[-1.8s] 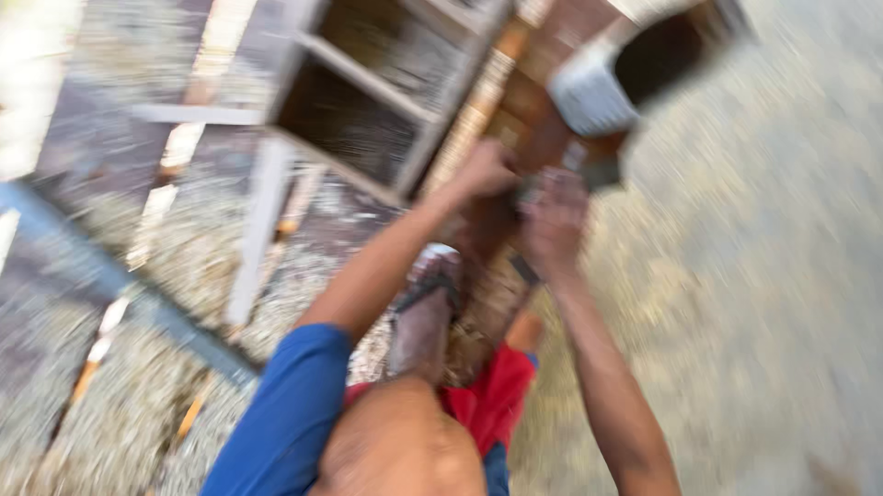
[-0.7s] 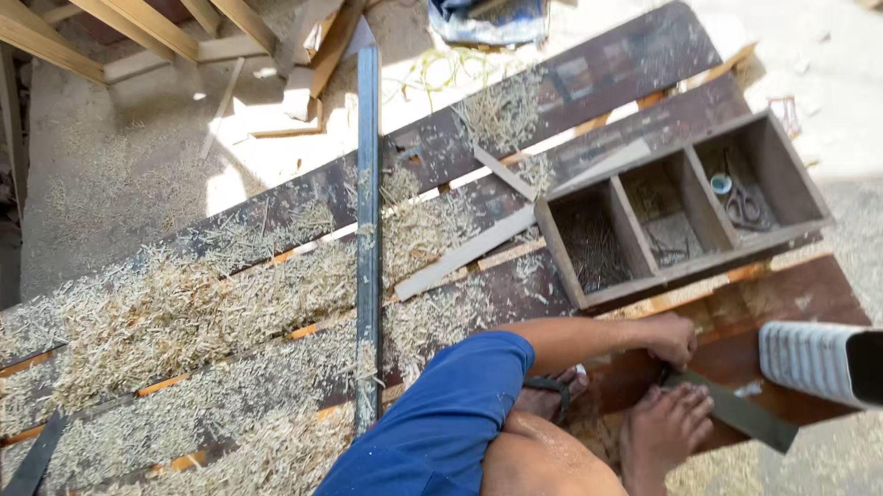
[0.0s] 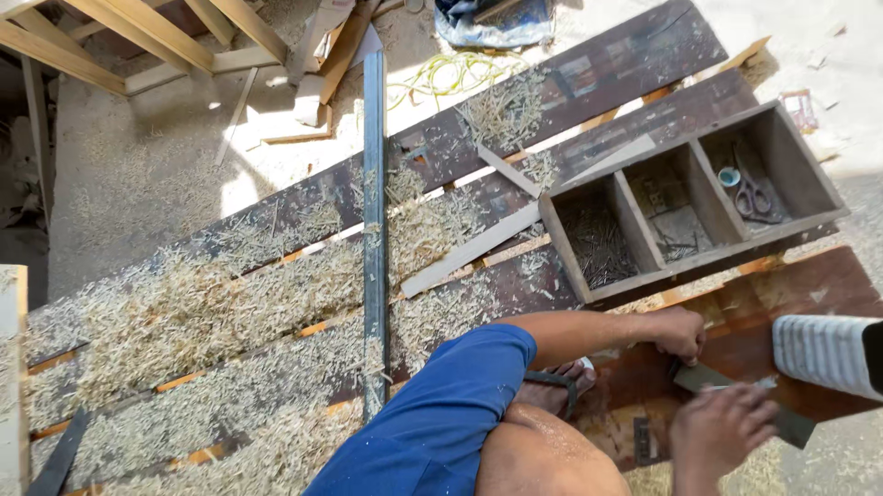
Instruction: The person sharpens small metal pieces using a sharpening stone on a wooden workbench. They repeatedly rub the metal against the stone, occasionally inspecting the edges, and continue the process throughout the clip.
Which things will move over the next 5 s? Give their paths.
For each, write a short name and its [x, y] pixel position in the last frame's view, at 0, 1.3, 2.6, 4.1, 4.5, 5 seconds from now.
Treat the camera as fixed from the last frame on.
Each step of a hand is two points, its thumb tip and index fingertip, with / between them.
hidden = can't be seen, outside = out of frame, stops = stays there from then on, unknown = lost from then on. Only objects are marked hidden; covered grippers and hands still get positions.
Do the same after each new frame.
slotted metal planer blade: hidden hidden [705, 402] [674, 395] [656, 421] [645, 435]
left hand: [691, 362]/[691, 356] [686, 365]/[684, 358] [705, 395]/[711, 399] [687, 370]/[693, 380] [692, 397]/[690, 406] [671, 403]/[665, 411]
right hand: [698, 387]/[733, 383] [704, 387]/[743, 391] [717, 414]/[717, 413] [650, 401]/[698, 404] [636, 423]/[681, 426] [631, 455]/[678, 469]

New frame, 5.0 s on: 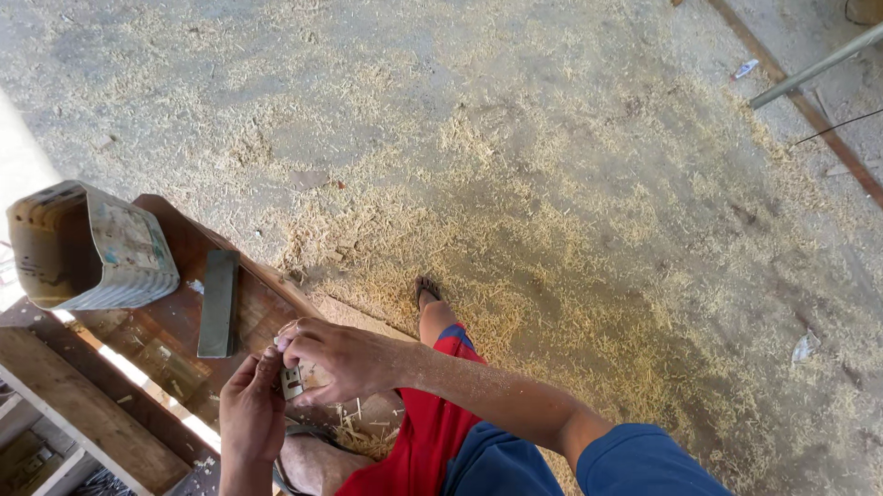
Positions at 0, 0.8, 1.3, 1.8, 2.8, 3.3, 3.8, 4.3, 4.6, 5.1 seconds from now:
slotted metal planer blade: [292, 379] [339, 350] [377, 354] [379, 342] [367, 356] [369, 356] [378, 334] [382, 330] [373, 344] [336, 353]
left hand: [264, 351]/[280, 344] [327, 373]/[305, 320] [357, 377]/[347, 349] [362, 373]/[350, 348] [359, 375]/[356, 343] [363, 373]/[360, 349] [362, 373]/[346, 344] [350, 364]/[341, 357] [348, 366]/[338, 357] [311, 364]/[299, 354]
right hand: [300, 407]/[293, 365] [348, 384]/[345, 352] [418, 344]/[388, 345] [425, 308]/[395, 328] [406, 330]/[382, 336] [408, 331]/[381, 336] [423, 299]/[395, 315] [430, 292]/[397, 315] [408, 315]/[380, 337] [355, 334]/[329, 340]

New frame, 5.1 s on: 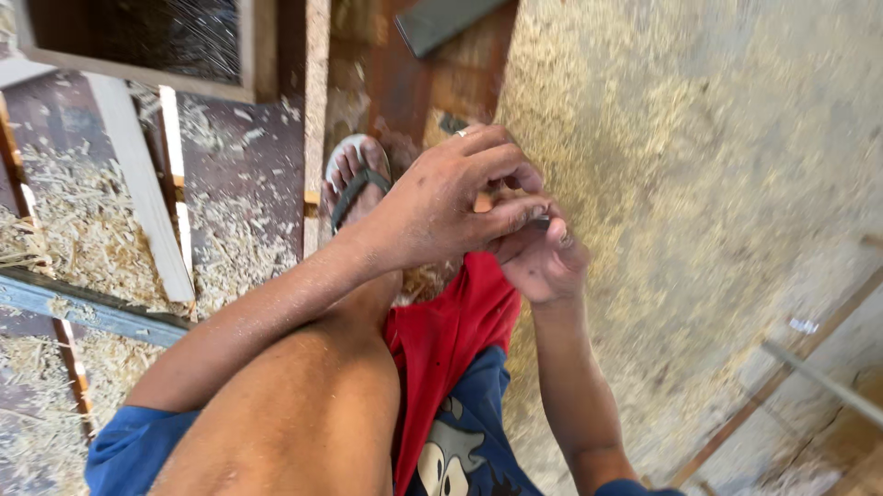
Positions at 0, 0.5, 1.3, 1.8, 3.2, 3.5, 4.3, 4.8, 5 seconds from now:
slotted metal planer blade: [542, 219] [446, 41] [433, 54] [421, 57] [429, 40] [429, 44] [409, 94] [413, 96] [417, 76]
left hand: [531, 210]/[524, 185] [389, 35]/[381, 28] [404, 42]/[402, 40] [406, 41]/[405, 38] [405, 45]/[400, 39] [402, 41]/[400, 38] [399, 43]/[403, 43] [398, 39]/[398, 36] [401, 46]/[398, 41]
right hand: [566, 220]/[518, 187] [435, 75]/[443, 46] [417, 89]/[427, 64] [407, 83]/[420, 54] [425, 67]/[423, 42] [423, 69]/[429, 49] [409, 119]/[406, 97] [410, 117]/[410, 97] [413, 95]/[428, 57]

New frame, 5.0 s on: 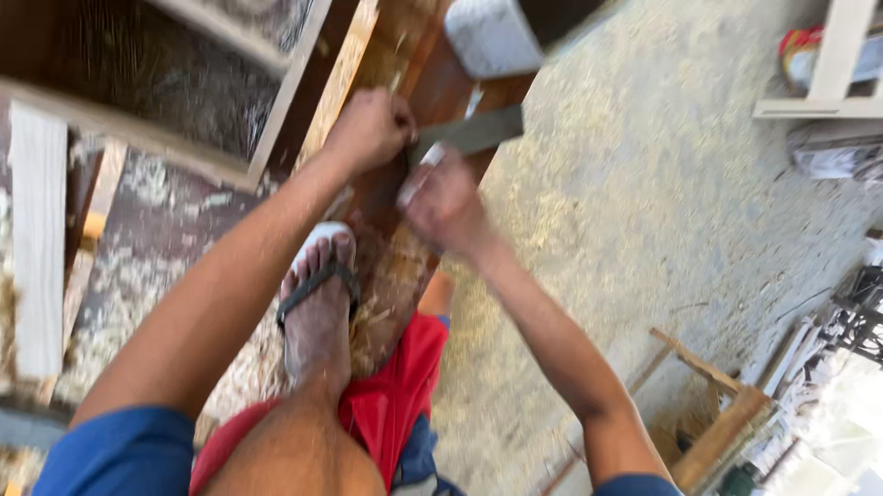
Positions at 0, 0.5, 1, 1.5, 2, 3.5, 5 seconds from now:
slotted metal planer blade: [425, 165] [455, 132] [471, 126] [445, 135] [432, 155] [440, 136] [460, 121]
right hand: [419, 181]/[437, 152] [436, 155]/[448, 144] [444, 146]/[453, 136] [431, 148]/[443, 143] [421, 163]/[433, 145] [431, 153]/[443, 136] [441, 169]/[460, 134]

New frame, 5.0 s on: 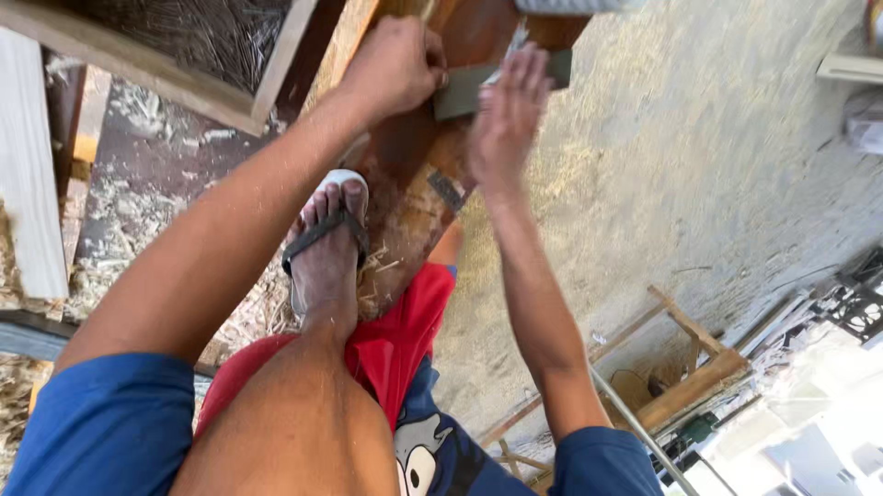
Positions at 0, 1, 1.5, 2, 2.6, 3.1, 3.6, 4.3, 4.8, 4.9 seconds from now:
slotted metal planer blade: [497, 76] [462, 123] hidden hidden hidden hidden [491, 135] [481, 121] [457, 110] [491, 76]
left hand: [440, 94]/[434, 87] [431, 85]/[434, 82] [428, 71]/[434, 71] [433, 81]/[437, 83] [452, 59]/[437, 56] [453, 55]/[449, 50] [494, 127]/[493, 124] [454, 139]/[486, 116] [439, 74]/[432, 64] [433, 82]/[427, 77]
right hand: [467, 129]/[494, 92] [470, 93]/[502, 53] [445, 130]/[468, 89] [480, 69]/[500, 30] [492, 81]/[518, 43] [437, 111]/[469, 66] [509, 126]/[500, 121] [468, 155]/[495, 130] [449, 134]/[461, 112] [463, 116]/[474, 95]

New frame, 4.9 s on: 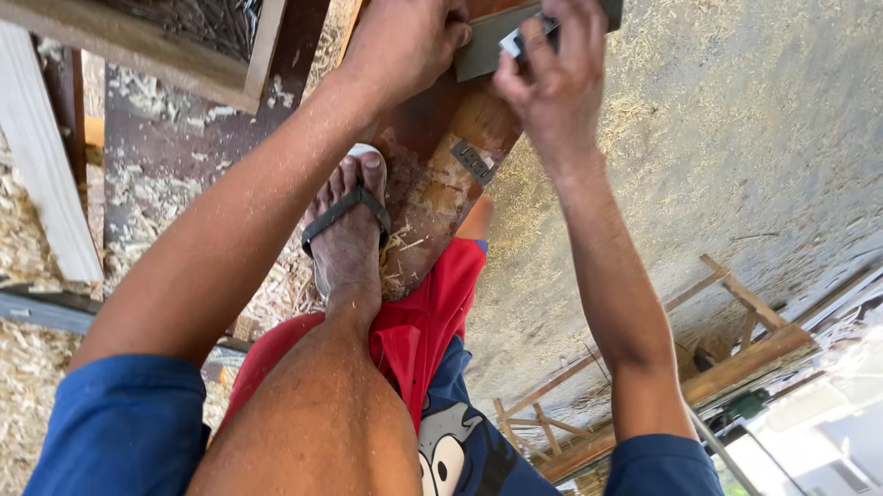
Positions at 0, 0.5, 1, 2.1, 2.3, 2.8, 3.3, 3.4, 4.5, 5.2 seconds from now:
slotted metal planer blade: [524, 36] [544, 41] [513, 65] [532, 36] [540, 46] [513, 53] [496, 82] [470, 125] [616, 289] [628, 299]
left hand: [460, 48]/[453, 43] [464, 50]/[459, 46] [469, 41]/[462, 34] [474, 32]/[463, 34] [473, 37]/[461, 30] [474, 21]/[467, 14] outside [461, 23]/[467, 5] [556, 283]/[622, 260] [593, 326]/[648, 308]
right hand: [493, 84]/[505, 59] [488, 76]/[508, 25] [489, 97]/[501, 72] [501, 88]/[507, 56] [504, 72]/[510, 35] [483, 103]/[497, 71] [465, 113]/[485, 79] [460, 157]/[474, 131] [636, 304]/[611, 280] [617, 294]/[578, 267]

